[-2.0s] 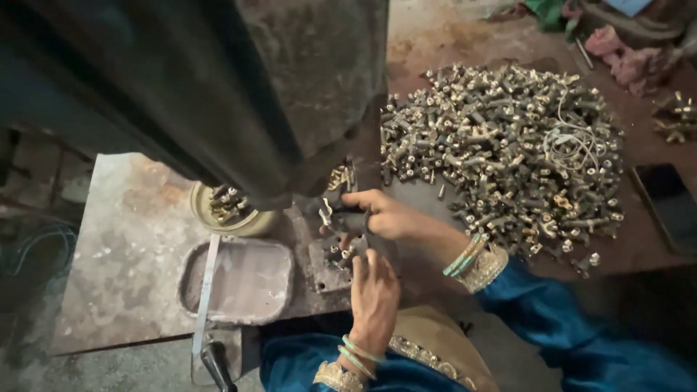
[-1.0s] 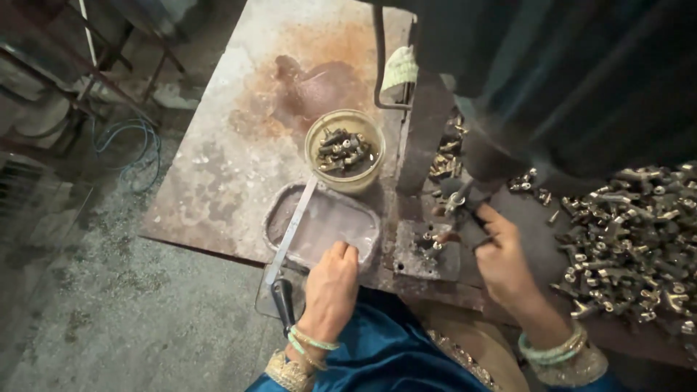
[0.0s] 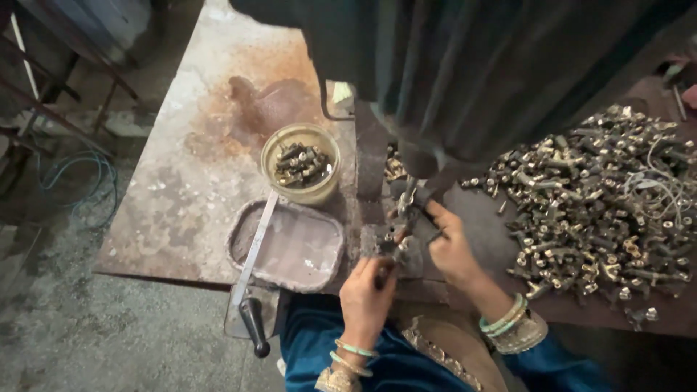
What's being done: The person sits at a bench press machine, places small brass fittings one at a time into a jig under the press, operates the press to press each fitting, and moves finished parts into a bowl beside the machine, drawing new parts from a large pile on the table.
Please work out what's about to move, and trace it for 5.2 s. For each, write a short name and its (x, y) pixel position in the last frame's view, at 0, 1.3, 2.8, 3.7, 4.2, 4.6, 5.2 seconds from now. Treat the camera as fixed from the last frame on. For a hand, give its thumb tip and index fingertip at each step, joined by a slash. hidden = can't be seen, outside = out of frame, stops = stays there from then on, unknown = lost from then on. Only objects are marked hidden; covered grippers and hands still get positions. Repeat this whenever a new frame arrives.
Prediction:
black holding pliers: (419, 211) (425, 216) (423, 226) (432, 217) (421, 208) (433, 197) (416, 197)
small brass fitting: (383, 271) (371, 276) (413, 214) (418, 204) (405, 204) (416, 196) (399, 195)
small brass fitting: hidden hidden hidden (529, 223) (436, 312) hidden hidden
left hand: (394, 270)/(388, 261) (376, 281)/(367, 259) (412, 233)/(406, 210) (534, 236)/(523, 216) (448, 316)/(441, 309) (431, 284)/(455, 257) (469, 244)/(470, 242)
right hand: (420, 227)/(408, 205) (423, 227)/(404, 207) (421, 242)/(416, 219) (435, 230)/(428, 212) (426, 229)/(413, 211) (428, 217)/(411, 206) (429, 219)/(411, 192)

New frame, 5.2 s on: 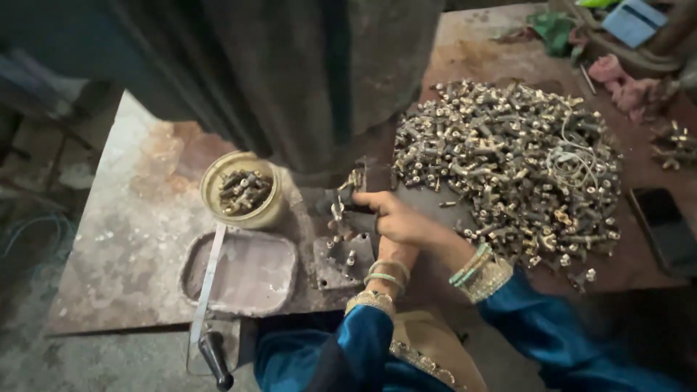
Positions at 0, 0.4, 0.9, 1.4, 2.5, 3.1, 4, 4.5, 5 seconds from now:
black holding pliers: (353, 207) (370, 214) (361, 219) (353, 220) (357, 222) (357, 221) (361, 261) (355, 260) (361, 252)
small brass fitting: (337, 208) (354, 202) (348, 210) (340, 213) (341, 216) (342, 213) (348, 256) hidden hidden
small brass fitting: hidden hidden (271, 297) (326, 294) (321, 270) (320, 279) (323, 270) (301, 273) (335, 257)
left hand: (418, 243)/(419, 240) (301, 301)/(306, 284) (270, 298)/(271, 289) (330, 298)/(325, 290) (328, 276)/(321, 260) (326, 284)/(316, 264) (330, 264)/(325, 248) (309, 260)/(302, 243) (345, 264)/(331, 239)
right hand: (368, 226)/(348, 204) (383, 242)/(366, 209) (371, 250)/(346, 218) (356, 238)/(338, 213) (351, 233)/(334, 216) (359, 237)/(338, 226) (377, 280)/(356, 259) (374, 274)/(350, 263) (372, 258)/(362, 235)

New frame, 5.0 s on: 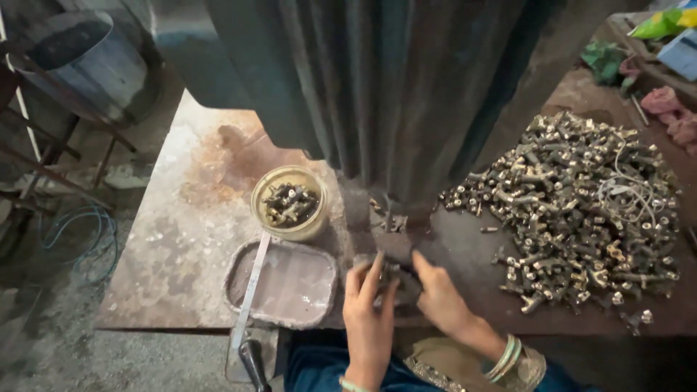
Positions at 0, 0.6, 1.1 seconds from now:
black holding pliers: (402, 269) (394, 234) (404, 246)
small brass fitting: (383, 272) (375, 226) (389, 234)
left hand: (393, 280)/(380, 254) (446, 316)/(445, 299) (493, 299)/(498, 286)
right hand: (413, 276)/(405, 252) (401, 258)/(400, 235) (411, 261)/(400, 237)

